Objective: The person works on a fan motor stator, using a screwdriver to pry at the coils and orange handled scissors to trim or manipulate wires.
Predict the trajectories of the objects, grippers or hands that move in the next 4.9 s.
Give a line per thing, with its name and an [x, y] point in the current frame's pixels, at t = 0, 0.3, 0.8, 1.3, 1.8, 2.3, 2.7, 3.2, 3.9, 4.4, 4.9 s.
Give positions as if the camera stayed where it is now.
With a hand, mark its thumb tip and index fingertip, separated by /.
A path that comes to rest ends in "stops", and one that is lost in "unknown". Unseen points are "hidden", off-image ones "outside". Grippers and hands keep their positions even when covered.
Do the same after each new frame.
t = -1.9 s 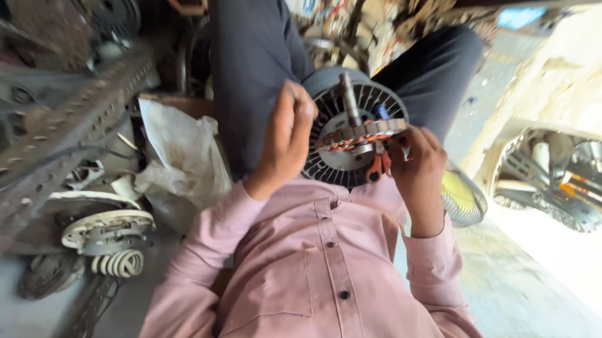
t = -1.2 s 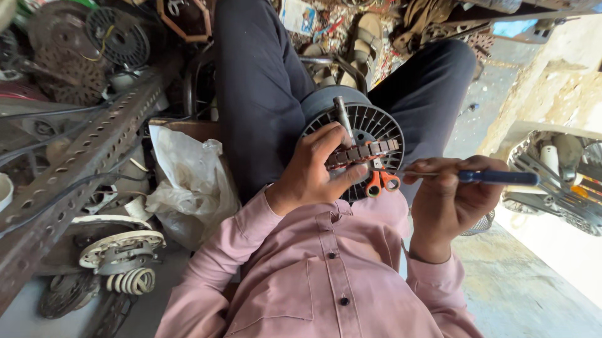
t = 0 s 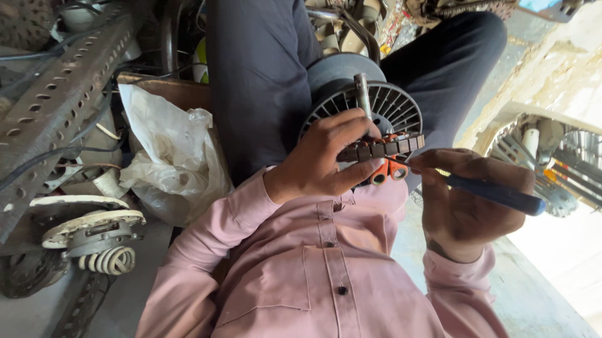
fan motor stator with copper coils and shaft: [376, 148] [381, 148] [390, 154] [396, 154] [396, 154] [391, 152] [388, 151] [382, 151] stops
blue-handled screwdriver: [463, 184] [474, 201] [516, 205] [406, 129] stops
left hand: [379, 168]/[374, 140] [379, 167]/[369, 142] [373, 165]/[360, 137] [340, 206]/[347, 184] [373, 251]/[364, 168] [379, 163]/[381, 142] [381, 165]/[378, 147] [380, 164]/[374, 145] [376, 165]/[374, 145] [379, 171]/[378, 141] [380, 170]/[380, 137]
right hand: [433, 169]/[472, 171] [445, 177]/[486, 184] [472, 171]/[509, 170] [413, 162]/[425, 153] [354, 207]/[360, 198] [416, 176]/[426, 176] [400, 164]/[403, 167] [396, 162]/[398, 165] [386, 159]/[390, 157] [389, 163]/[391, 158] [394, 159]/[394, 158]

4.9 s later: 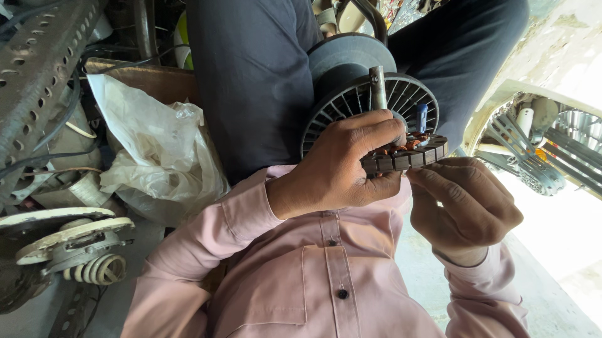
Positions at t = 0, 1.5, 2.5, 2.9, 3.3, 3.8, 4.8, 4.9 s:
fan motor stator with copper coils and shaft: [400, 157] [395, 147] [412, 157] [398, 160] [394, 169] [392, 166] [380, 216] [391, 216]
left hand: [399, 176]/[401, 139] [400, 172]/[396, 151] [401, 181]/[415, 148] [400, 175]/[410, 151] [401, 177]/[408, 154] [395, 182]/[398, 155] [362, 209]/[372, 196] [370, 205]/[380, 194]
right hand: [414, 163]/[416, 163] [420, 180]/[441, 177] [417, 164]/[436, 173] [407, 154]/[413, 159] [413, 162]/[412, 166] [408, 161]/[409, 162] [427, 219]/[429, 221] [418, 215]/[425, 214]

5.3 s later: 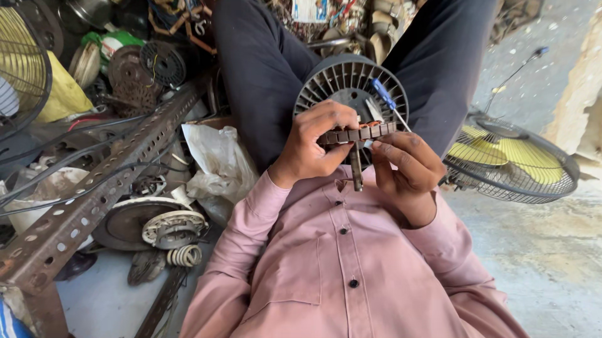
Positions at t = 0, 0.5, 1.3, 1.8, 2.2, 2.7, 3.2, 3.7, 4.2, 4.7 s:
right hand: [375, 143]/[381, 144] [377, 148]/[369, 143] [374, 144]/[365, 140] [369, 143]/[361, 134] [360, 142]/[377, 135] [366, 152]/[385, 149] [364, 150]/[385, 155] [366, 147]/[383, 161] [350, 152]/[357, 149] [372, 142]/[373, 138]

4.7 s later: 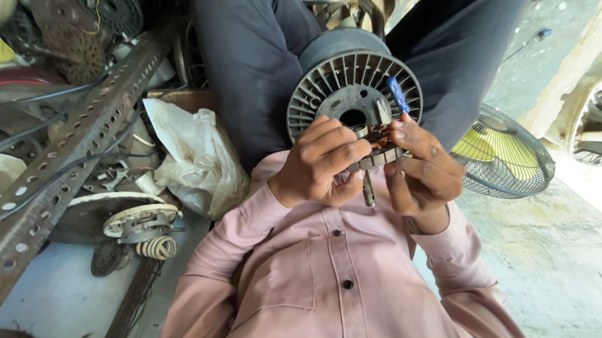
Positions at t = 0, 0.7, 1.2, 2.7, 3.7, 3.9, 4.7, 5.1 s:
fan motor stator with copper coils and shaft: [371, 150] [357, 146] [358, 133] [358, 132] [355, 129] [354, 131] [368, 151] [368, 151]
blue-handled screwdriver: [401, 101] [401, 101] [401, 101] [491, 125] [438, 180] [532, 142] [411, 134] [411, 134]
left hand: [363, 172]/[366, 145] [374, 155]/[359, 133] [361, 144]/[349, 124] [349, 144]/[341, 132] [347, 140]/[340, 127] [347, 142]/[338, 132] [278, 136]/[276, 131] [277, 150]/[274, 144]
right hand: [391, 161]/[392, 156] [389, 144]/[382, 130] [393, 128]/[399, 114] [501, 127]/[544, 97] [413, 160]/[459, 141] [429, 138]/[456, 122] outside outside

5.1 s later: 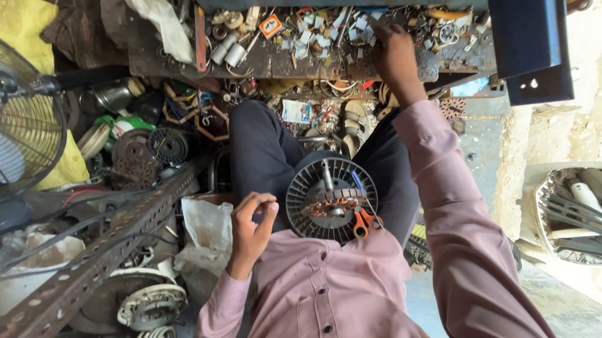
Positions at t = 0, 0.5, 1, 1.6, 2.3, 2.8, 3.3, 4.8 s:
orange-handled scissors: [363, 220] [363, 220] [363, 220] [364, 209] [380, 253] [337, 273] [340, 276] [345, 270]
small white insulation paper piece: hidden [393, 88] [349, 265] [332, 264] [329, 264] [326, 264] [324, 261] [330, 258]
left hand: [274, 203]/[272, 199] [296, 224]/[293, 225] [351, 263]/[349, 263] [335, 262]/[334, 260] [329, 264]/[325, 262] [324, 263]/[323, 260] [324, 264]/[322, 263] [326, 261]/[325, 255]
right hand: [375, 46]/[375, 30] [395, 95]/[399, 95] [357, 267]/[381, 255] [362, 227]/[370, 209] [381, 279]/[378, 255] [341, 305]/[332, 278] [344, 306]/[334, 286] [345, 300]/[342, 282]

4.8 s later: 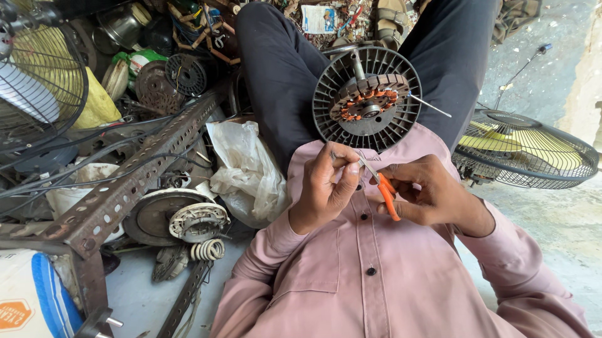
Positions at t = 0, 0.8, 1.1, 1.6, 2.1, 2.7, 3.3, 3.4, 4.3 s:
right hand: [382, 207]/[377, 189] [393, 207]/[380, 187] [391, 211]/[382, 190] [391, 212]/[380, 186] [395, 212]/[391, 197] [394, 216]/[387, 193] [391, 215]/[389, 198] stops

